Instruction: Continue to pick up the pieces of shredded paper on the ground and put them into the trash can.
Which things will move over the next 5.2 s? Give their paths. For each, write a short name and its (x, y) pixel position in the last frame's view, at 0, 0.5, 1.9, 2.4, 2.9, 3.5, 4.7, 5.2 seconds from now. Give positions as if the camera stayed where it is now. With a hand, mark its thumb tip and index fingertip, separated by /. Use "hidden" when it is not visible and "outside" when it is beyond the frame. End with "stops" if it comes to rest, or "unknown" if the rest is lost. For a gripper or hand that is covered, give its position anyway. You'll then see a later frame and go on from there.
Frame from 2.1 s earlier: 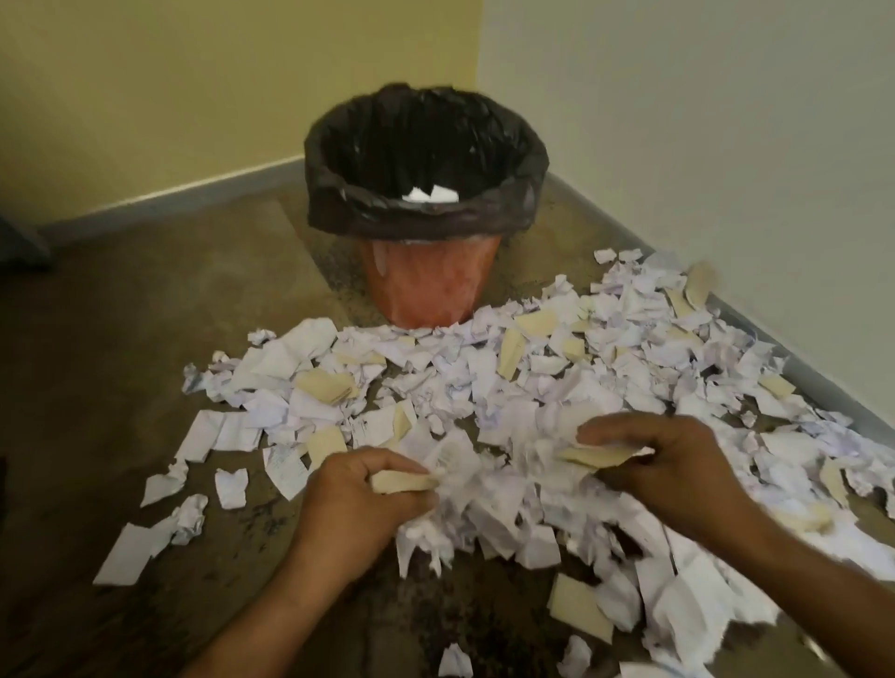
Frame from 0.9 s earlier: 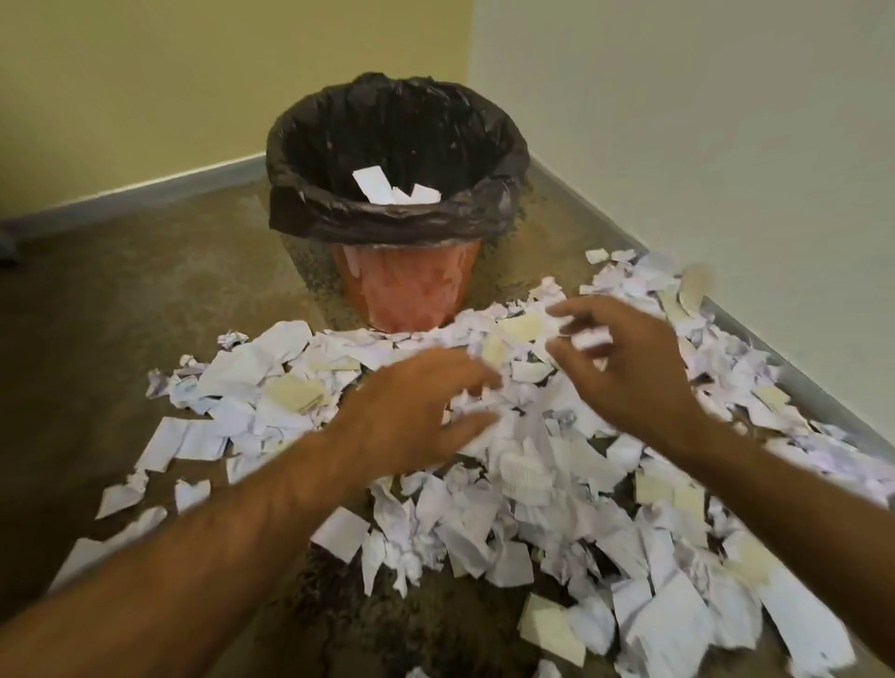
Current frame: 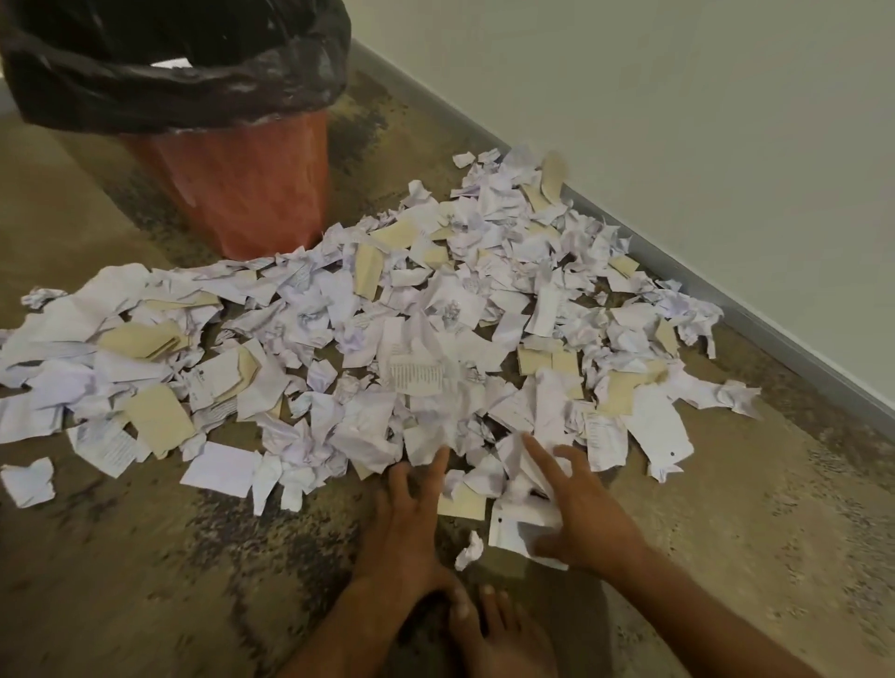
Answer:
cream card with white scraps: (463, 503) (484, 501) outside outside hidden hidden hidden hidden
handful of white paper sheets: (527, 514) (517, 499) outside outside hidden hidden hidden hidden
left hand: (479, 581)/(447, 438) (492, 521)/(481, 461) outside outside outside outside outside outside
right hand: (519, 541)/(526, 430) (513, 519)/(496, 455) outside outside outside outside outside outside

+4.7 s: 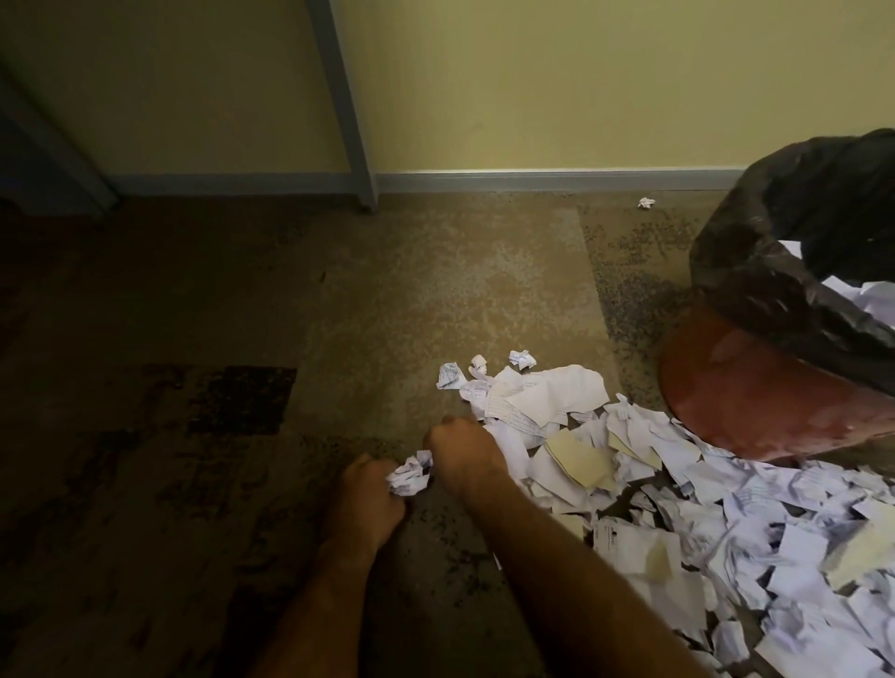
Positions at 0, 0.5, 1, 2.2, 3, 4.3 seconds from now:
crumpled white paper bunch: (408, 475) (422, 350) outside hidden hidden hidden
small bunch of white paper slips: hidden (506, 320) outside hidden hidden hidden
handful of crumpled white scraps: hidden hidden hidden (474, 383) (479, 395) outside
handful of printed white scraps: hidden hidden hidden (516, 389) (508, 402) outside
left hand: (393, 486)/(399, 479) (440, 356)/(441, 356) outside (461, 411)/(460, 347) (484, 426)/(481, 395) outside
right hand: (437, 453)/(432, 445) (494, 322)/(494, 309) outside (526, 407)/(524, 339) (524, 415)/(526, 401) outside

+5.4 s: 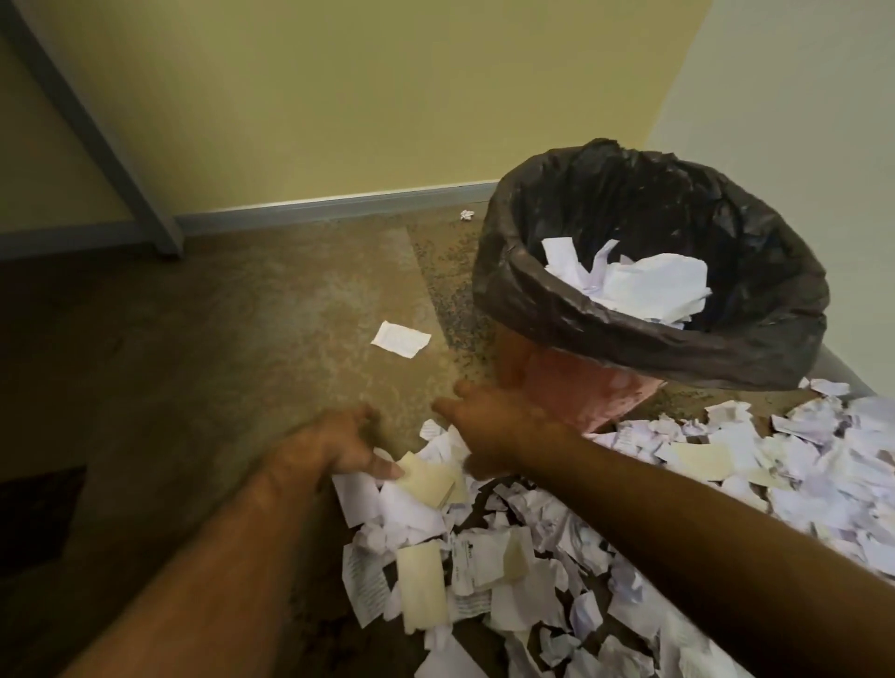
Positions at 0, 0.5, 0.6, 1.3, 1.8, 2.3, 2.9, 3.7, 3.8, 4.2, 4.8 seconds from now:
yellow card with white scraps: (424, 481) (426, 467) (430, 466) (406, 374) (478, 62) outside hidden hidden hidden hidden hidden
handful of white and cream scraps: hidden (449, 423) (443, 433) (495, 403) (677, 143) (770, 131) hidden hidden hidden hidden hidden
small wad of white paper: hidden hidden hidden hidden (382, 401) (382, 401) (382, 401) (382, 401) (382, 401) (415, 440) (395, 441)
left hand: (407, 480)/(379, 420) (438, 492)/(418, 461) (428, 488)/(421, 458) (385, 376)/(375, 345) (465, 87)/(434, 23) (618, 15)/outside (682, 110)/(600, 94) (413, 499)/(416, 378) (410, 501)/(420, 388) (404, 465)/(414, 430) (399, 443)/(394, 431)
right hand: (465, 467)/(435, 406) (459, 470)/(437, 436) (463, 459)/(441, 436) (521, 392)/(507, 388) (681, 138)/(711, 119) (798, 124)/(806, 121) (702, 201)/(690, 157) (442, 466)/(434, 401) (440, 469)/(429, 410) (433, 472)/(424, 447) (455, 455)/(452, 455)

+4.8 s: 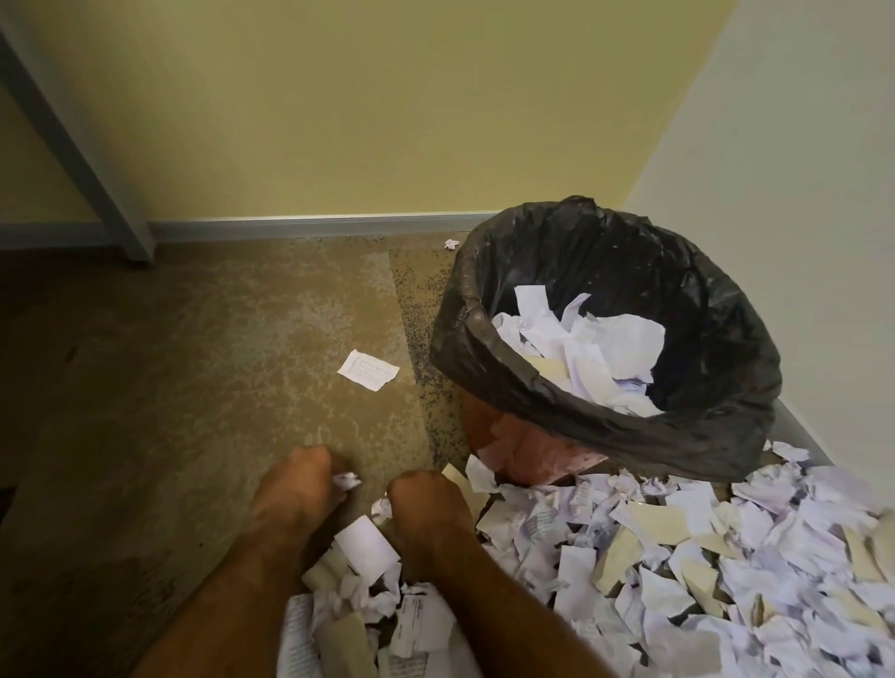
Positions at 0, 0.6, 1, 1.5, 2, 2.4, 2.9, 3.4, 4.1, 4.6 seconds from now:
small wad of white paper: (345, 481) (490, 141) hidden hidden hidden hidden hidden hidden hidden hidden
long cream card with white scraps: (344, 646) (344, 646) (344, 646) (344, 646) (362, 649) (350, 608) (332, 484) (498, 232) hidden hidden
bunch of white and cream paper pieces: hidden hidden hidden (439, 651) (409, 647) (416, 603) (440, 541) (712, 318) hidden hidden
white rectangular paper scrap: hidden hidden hidden hidden hidden hidden hidden hidden (383, 457) (389, 436)
cream slip with small scraps: (466, 489) (466, 489) (466, 489) (466, 489) (466, 489) (466, 489) (466, 489) (466, 489) (466, 489) (446, 483)
left hand: (348, 485)/(345, 471) (521, 159)/(505, 112) (572, 320)/(563, 283) (364, 446)/(377, 404) outside/(370, 542) (339, 648)/(358, 585) (332, 505)/(347, 463) (495, 253)/(488, 199) (454, 213)/(443, 199) (394, 460)/(394, 404)
right hand: (403, 504)/(401, 502) (591, 236)/(569, 187) (602, 377)/(607, 279) (390, 488)/(379, 438) (413, 633)/(405, 573) (427, 591)/(428, 574) (455, 529)/(435, 517) (681, 271)/(683, 231) (510, 357)/(513, 347) (435, 501)/(449, 459)

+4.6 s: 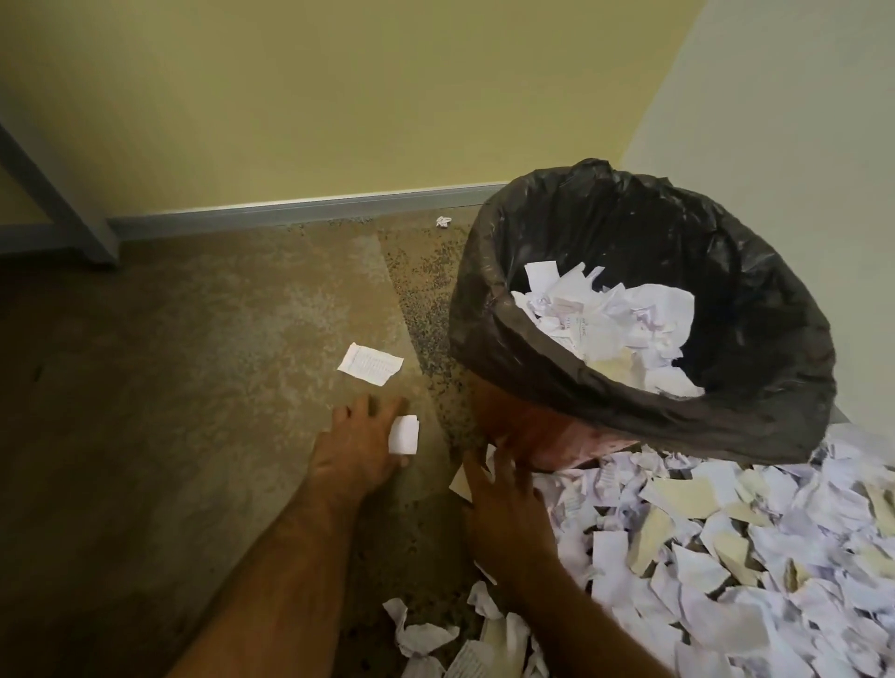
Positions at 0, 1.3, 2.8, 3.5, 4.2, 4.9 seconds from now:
cream slip with small scraps: (468, 479) (440, 446) hidden hidden hidden hidden
handful of torn white paper: hidden hidden hidden outside outside (419, 400)
handful of crumpled white and cream paper: hidden hidden hidden hidden (481, 672) (622, 563)
left hand: (410, 459)/(404, 400) (368, 357)/(367, 356) (440, 243)/(437, 260) outside/(444, 616) outside (462, 379)/(419, 351)
right hand: (459, 499)/(469, 453) (427, 421)/(424, 467) (637, 388)/(635, 352) outside/(463, 636) outside/(465, 629) (609, 594)/(615, 577)

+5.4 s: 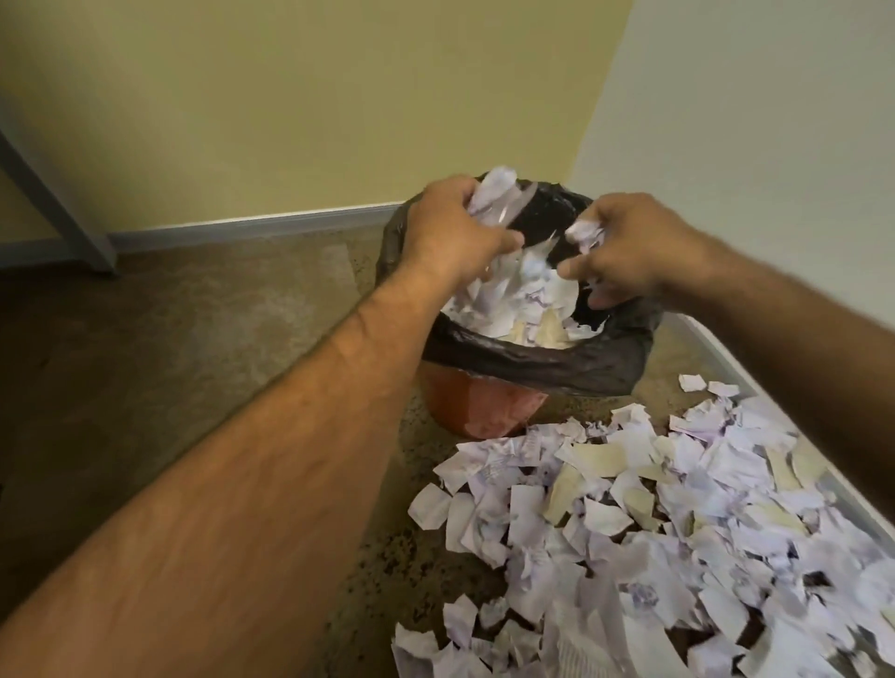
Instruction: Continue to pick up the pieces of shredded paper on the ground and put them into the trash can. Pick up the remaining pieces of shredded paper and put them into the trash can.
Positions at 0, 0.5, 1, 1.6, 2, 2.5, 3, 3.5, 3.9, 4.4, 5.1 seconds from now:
handful of white paper scraps: hidden hidden (442, 674) (452, 649) (497, 500) (502, 249) hidden hidden hidden hidden hidden
handful of crumpled white paper: hidden hidden (509, 668) outside (671, 545) (610, 230) hidden hidden hidden hidden hidden
bundle of white scraps and tan card: hidden hidden hidden hidden outside outside outside outside outside outside (523, 618)
left hand: (522, 240)/(501, 212) (549, 256)/(528, 242) outside/(468, 562) outside/(459, 632) (505, 556)/(517, 486) (511, 288)/(506, 239) (478, 269)/(479, 210) outside/(338, 544) outside/(375, 624) outside/(484, 641) (501, 607)/(508, 566)
right hand: (559, 275)/(568, 245) (586, 287)/(576, 267) outside/(482, 566) outside/(504, 647) (649, 544)/(642, 502) (595, 241)/(594, 209) (576, 282)/(557, 227) outside/(515, 609) outside/(489, 637) outside/(489, 648) (536, 593)/(541, 581)

